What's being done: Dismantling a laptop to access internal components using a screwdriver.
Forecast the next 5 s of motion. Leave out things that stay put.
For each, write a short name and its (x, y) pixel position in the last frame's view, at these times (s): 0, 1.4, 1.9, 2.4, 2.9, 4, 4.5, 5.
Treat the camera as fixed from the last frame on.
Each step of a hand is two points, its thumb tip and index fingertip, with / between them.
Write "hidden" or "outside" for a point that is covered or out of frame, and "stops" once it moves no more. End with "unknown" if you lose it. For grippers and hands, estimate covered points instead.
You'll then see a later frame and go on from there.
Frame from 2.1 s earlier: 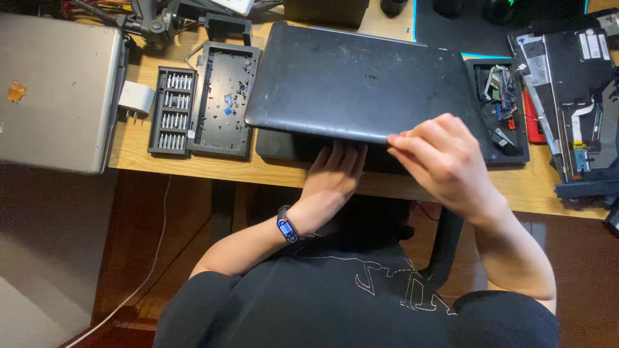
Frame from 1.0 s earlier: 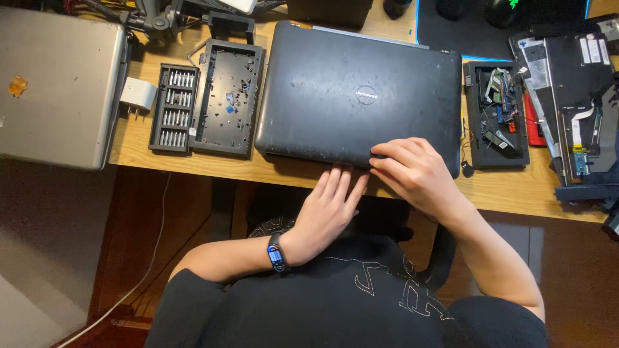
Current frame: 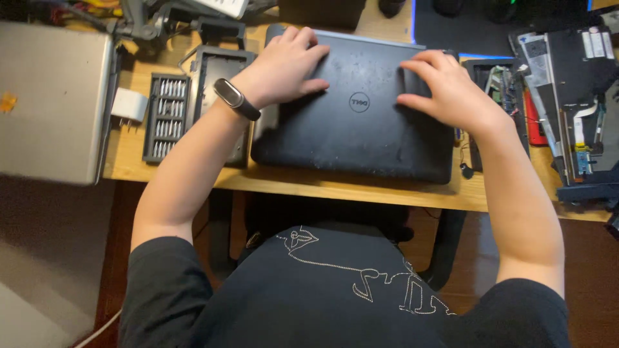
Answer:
black Dell laptop: (356, 104) (396, 86) (362, 136) (355, 140) (347, 128) (356, 132) (363, 142) (359, 144)
left hand: (325, 88)/(325, 50) (348, 74)/(327, 37) (306, 194)/(320, 185) (305, 187)/(320, 181) (324, 156)/(332, 128) (319, 154)/(335, 128) (304, 169)/(319, 134) (252, 145)/(254, 105)
right hand: (401, 103)/(405, 65) (447, 82)/(486, 56) (430, 209)/(423, 193) (426, 201)/(411, 197) (412, 198)/(413, 187) (462, 167)/(454, 152) (481, 174)/(468, 156) (473, 168)/(469, 154)

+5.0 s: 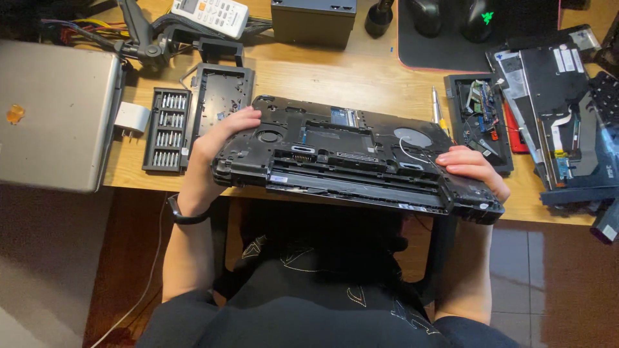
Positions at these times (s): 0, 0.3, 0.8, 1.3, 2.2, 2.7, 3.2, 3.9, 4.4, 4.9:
black Dell laptop: (353, 157) (350, 157) (363, 125) (342, 138) (341, 135) (338, 131) (343, 127) (343, 127) (343, 127) (337, 127)
left hand: (254, 158)/(256, 121) (249, 146)/(253, 120) (257, 119)/(246, 97) (274, 106)/(264, 99) (288, 121)/(259, 87) (300, 146)/(289, 116) (358, 250)/(346, 244) (344, 236)/(339, 227) (330, 225)/(343, 209) (326, 209)/(333, 191)
right hand: (457, 178)/(453, 165) (443, 167)/(439, 149) (459, 161)/(468, 139) (423, 135)/(433, 116) (422, 131)/(438, 106) (363, 185)/(363, 148) (354, 204)/(349, 168) (362, 194)/(364, 167) (360, 189)/(363, 171) (357, 192)/(358, 177)

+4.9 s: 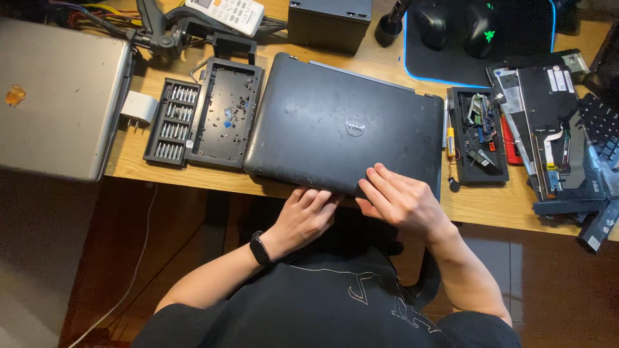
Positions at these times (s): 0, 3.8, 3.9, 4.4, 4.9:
left hand: (331, 212)/(340, 194) (327, 188)/(348, 171) (325, 187)/(340, 168) (281, 191)/(294, 174) (281, 192)/(294, 179)

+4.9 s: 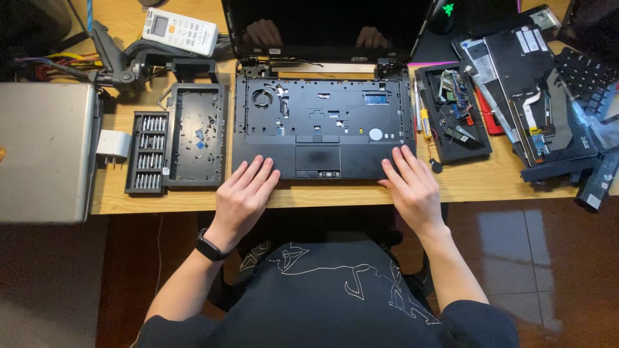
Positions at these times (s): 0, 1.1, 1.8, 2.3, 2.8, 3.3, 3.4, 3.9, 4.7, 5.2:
left hand: (266, 184)/(277, 169) (346, 184)/(349, 154) (277, 185)/(263, 146) (269, 169)/(255, 141) (261, 127)/(251, 121) (267, 101)/(265, 98) (268, 96)/(265, 83) (304, 108)/(280, 70) (365, 164)/(383, 141) (363, 165)/(381, 143)
right hand: (383, 181)/(386, 160) (372, 184)/(372, 163) (373, 185)/(383, 149) (371, 184)/(379, 151) (371, 177)/(379, 145) (369, 169)/(378, 139) (372, 160)/(380, 138) (375, 150)/(378, 135) (418, 97)/(421, 97) (401, 109)/(426, 99)

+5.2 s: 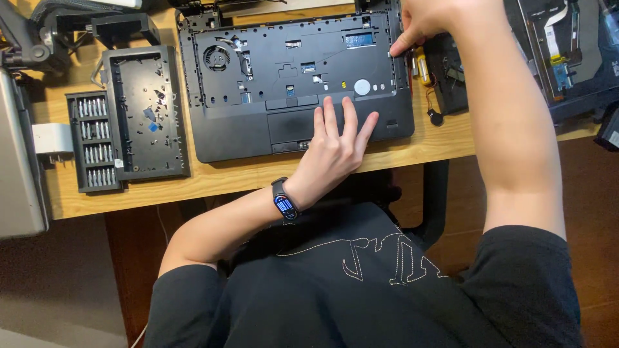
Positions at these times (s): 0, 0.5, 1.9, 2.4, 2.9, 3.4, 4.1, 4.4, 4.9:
left hand: (352, 138)/(372, 109) (396, 143)/(394, 94) (280, 161)/(260, 119) (286, 163)/(264, 116) (272, 130)/(255, 101) (261, 117)/(247, 94) (254, 105)/(246, 90) (255, 106)/(243, 86) (254, 109)/(240, 88)
right hand: (394, 56)/(424, 39) (384, 54)/(410, 46) (372, 85)/(376, 67) (314, 140)/(309, 106) (311, 119)/(306, 84) (315, 114)/(308, 91) stops

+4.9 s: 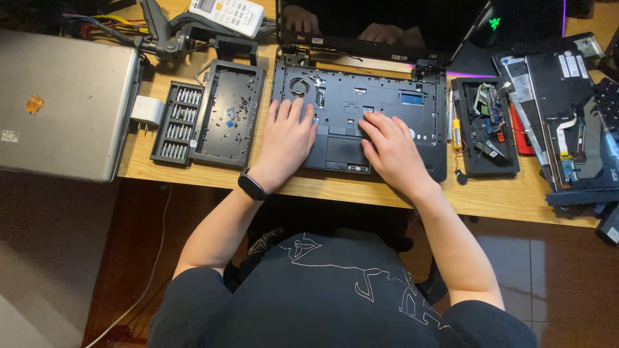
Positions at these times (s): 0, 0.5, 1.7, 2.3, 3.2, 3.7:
left hand: (315, 127)/(309, 108) (327, 138)/(315, 113) (342, 176)/(346, 142) (341, 180)/(346, 145) (333, 175)/(339, 141) (332, 175)/(337, 142)
right hand: (363, 144)/(362, 122) (364, 144)/(363, 122) (358, 180)/(361, 155) (369, 177)/(371, 158) (528, 179)/(564, 162) (524, 177)/(558, 163)

